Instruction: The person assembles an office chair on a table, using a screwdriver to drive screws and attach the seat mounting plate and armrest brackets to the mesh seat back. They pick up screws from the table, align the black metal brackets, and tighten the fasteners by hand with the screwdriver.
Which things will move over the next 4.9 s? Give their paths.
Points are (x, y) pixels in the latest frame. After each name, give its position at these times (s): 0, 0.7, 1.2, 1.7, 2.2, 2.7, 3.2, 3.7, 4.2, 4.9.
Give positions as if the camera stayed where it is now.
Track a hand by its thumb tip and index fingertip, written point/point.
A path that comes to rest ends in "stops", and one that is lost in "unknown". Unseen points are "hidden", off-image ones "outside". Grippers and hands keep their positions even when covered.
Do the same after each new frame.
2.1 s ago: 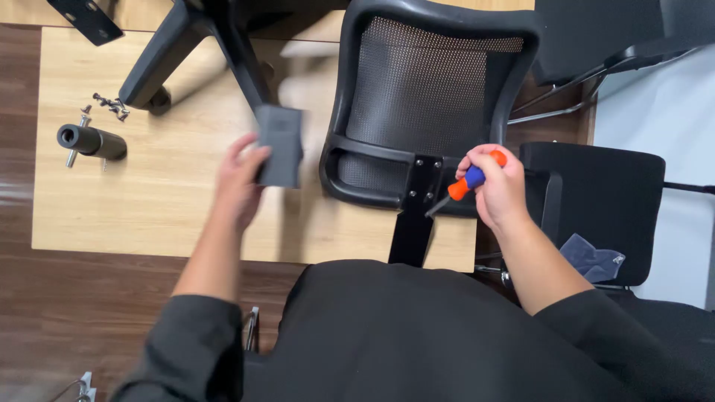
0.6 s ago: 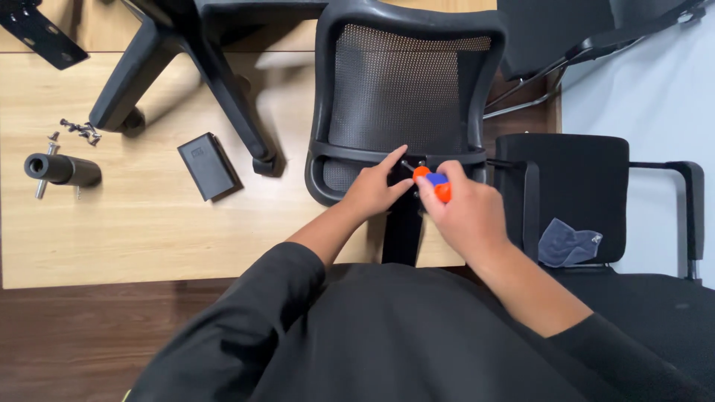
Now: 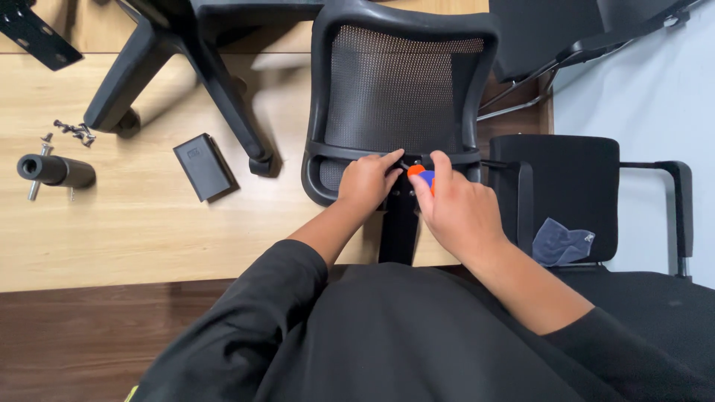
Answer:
left hand: (398, 172)/(402, 152) (399, 169)/(402, 162) (400, 171)/(397, 162) stops
right hand: (415, 186)/(437, 157) (422, 194)/(421, 156) (421, 197)/(419, 157) (417, 182)/(428, 161) (418, 184)/(427, 158) (412, 185)/(429, 153) (410, 185)/(429, 151) (407, 186)/(423, 158) stops

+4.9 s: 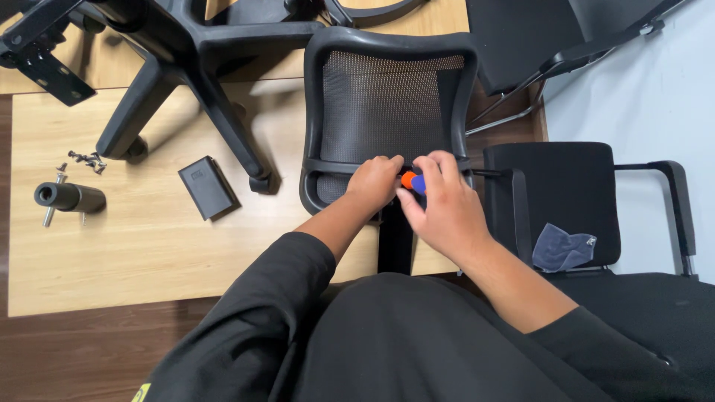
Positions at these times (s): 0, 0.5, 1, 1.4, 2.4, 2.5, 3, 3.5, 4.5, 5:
orange and blue screwdriver: (414, 182) (416, 184) (458, 180) (451, 179) (453, 193) (453, 193) (445, 190) (437, 188) (445, 195) (443, 198)
small dark screw: hidden hidden hidden (154, 191) (155, 185) (160, 186) (172, 187) stops
left hand: (397, 178)/(394, 171) (397, 180)/(391, 170) (307, 162)/(297, 158) (162, 190)/(152, 197) (164, 187)/(156, 189) (166, 187)/(159, 190) (181, 186)/(171, 189) (299, 159)/(290, 143) (418, 188)/(418, 187) (415, 190)/(416, 183)
right hand: (403, 195)/(418, 164) (407, 192)/(418, 169) (460, 182)/(466, 175) (453, 182)/(460, 174) (454, 191)/(475, 176) (461, 190)/(478, 179) (445, 195)/(465, 182) (436, 195)/(448, 179) (438, 198)/(451, 180) (433, 205)/(448, 183)

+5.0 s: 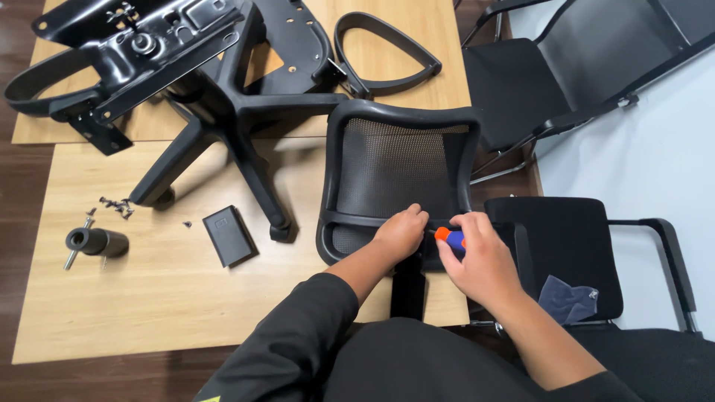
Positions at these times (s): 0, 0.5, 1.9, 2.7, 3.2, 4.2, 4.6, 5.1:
right hand: (441, 244)/(455, 223) (446, 246)/(454, 221) (445, 237)/(459, 217) (441, 239)/(456, 217) (438, 241)/(453, 215) (446, 249)/(449, 232) (457, 239)/(462, 227) (454, 239)/(461, 226)

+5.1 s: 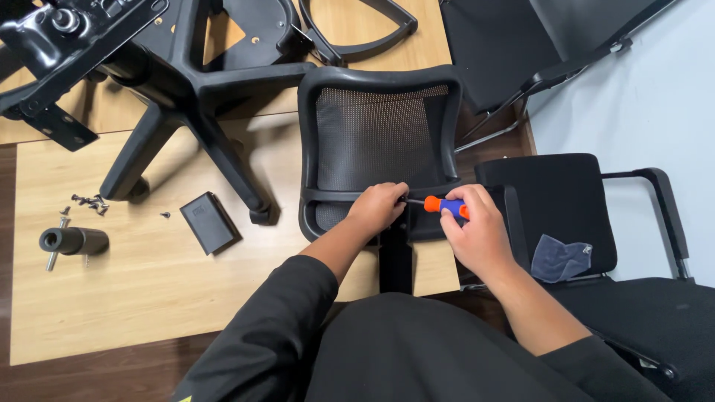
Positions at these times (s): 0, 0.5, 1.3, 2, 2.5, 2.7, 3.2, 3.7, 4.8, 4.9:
orange and blue screwdriver: (444, 207) (446, 206) (452, 207) (433, 208) (433, 209) (432, 207) (447, 203) (424, 215) (436, 221) (435, 222)
left hand: (402, 206)/(402, 196) (404, 203)/(400, 195) (407, 199)/(400, 194) (407, 202)/(401, 190) (406, 203)/(399, 192) (406, 202)/(400, 193) (402, 190)/(395, 187) (251, 197)/(246, 200) (171, 219)/(149, 214) (200, 198)/(178, 186)
right hand: (445, 212)/(451, 198) (448, 212)/(454, 201) (456, 207)/(464, 199) (426, 213)/(436, 193) (428, 219)/(436, 190) (433, 217)/(437, 191) (447, 209)/(453, 197) (427, 220)/(431, 209) (435, 228)/(441, 211) (435, 228)/(442, 209)

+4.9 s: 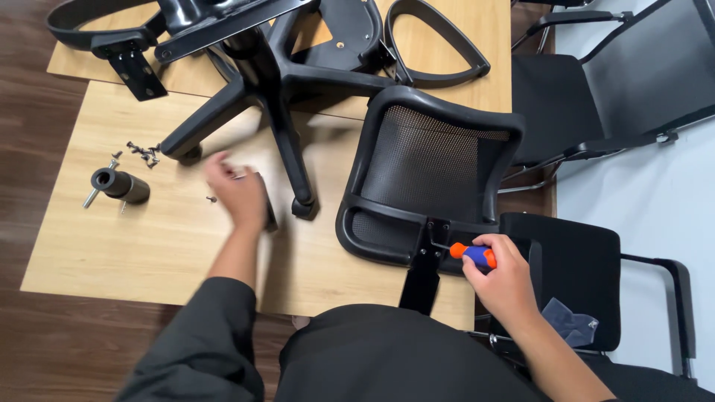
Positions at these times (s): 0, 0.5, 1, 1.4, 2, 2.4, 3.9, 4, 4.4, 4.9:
orange and blue screwdriver: (468, 254) (473, 253) (462, 262) (459, 264) (442, 263) stops
left hand: (245, 169)/(229, 154) (419, 249)/(429, 228) (416, 257)/(409, 242) (414, 256)/(405, 239) (414, 258)/(406, 238) (421, 258)/(430, 252) (417, 255)/(424, 248) stops
right hand: (466, 259)/(478, 243) (471, 258)/(481, 244) (460, 268)/(471, 256) (455, 270)/(467, 257) (431, 279)/(452, 253) (442, 278)/(445, 257) (436, 273)/(451, 251) (444, 276)/(453, 251) (437, 275)/(449, 250) (446, 278)/(451, 251)

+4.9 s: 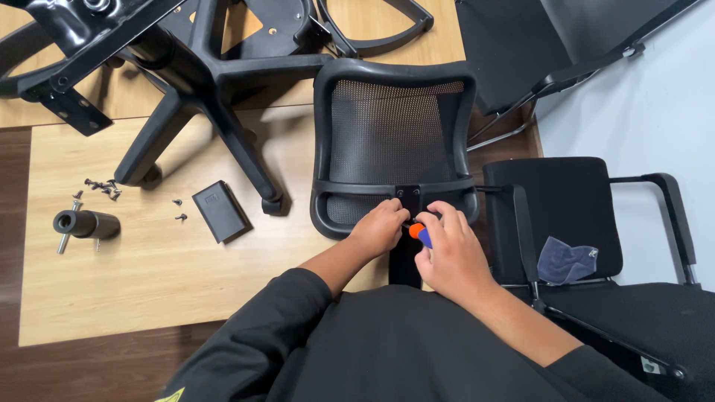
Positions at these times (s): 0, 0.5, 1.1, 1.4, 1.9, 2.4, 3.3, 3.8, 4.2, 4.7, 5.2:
orange and blue screwdriver: (421, 233) (423, 231) (425, 233) (424, 234) (426, 232) (427, 232) (423, 231) (451, 227) (453, 227) (451, 232) (441, 240)
small dark screw: hidden hidden hidden hidden hidden hidden hidden hidden (334, 200) (177, 213) (170, 217)
left hand: (399, 227)/(404, 221) (398, 227)/(404, 220) (399, 227)/(404, 220) (398, 228)/(406, 219) (398, 227)/(405, 219) (398, 227)/(405, 221) (398, 228)/(403, 218) (397, 224)/(396, 216) (336, 203)/(327, 195) (179, 213)/(177, 216) (168, 218)/(163, 222)
right hand: (425, 245)/(423, 217) (424, 245)/(423, 217) (426, 244)/(427, 215) (423, 248)/(427, 212) (423, 239)/(426, 218) (425, 238)/(431, 217) (421, 242)/(427, 226) (452, 230)/(459, 220) (454, 233)/(462, 222) (455, 228)/(468, 221) (444, 252)/(449, 236)

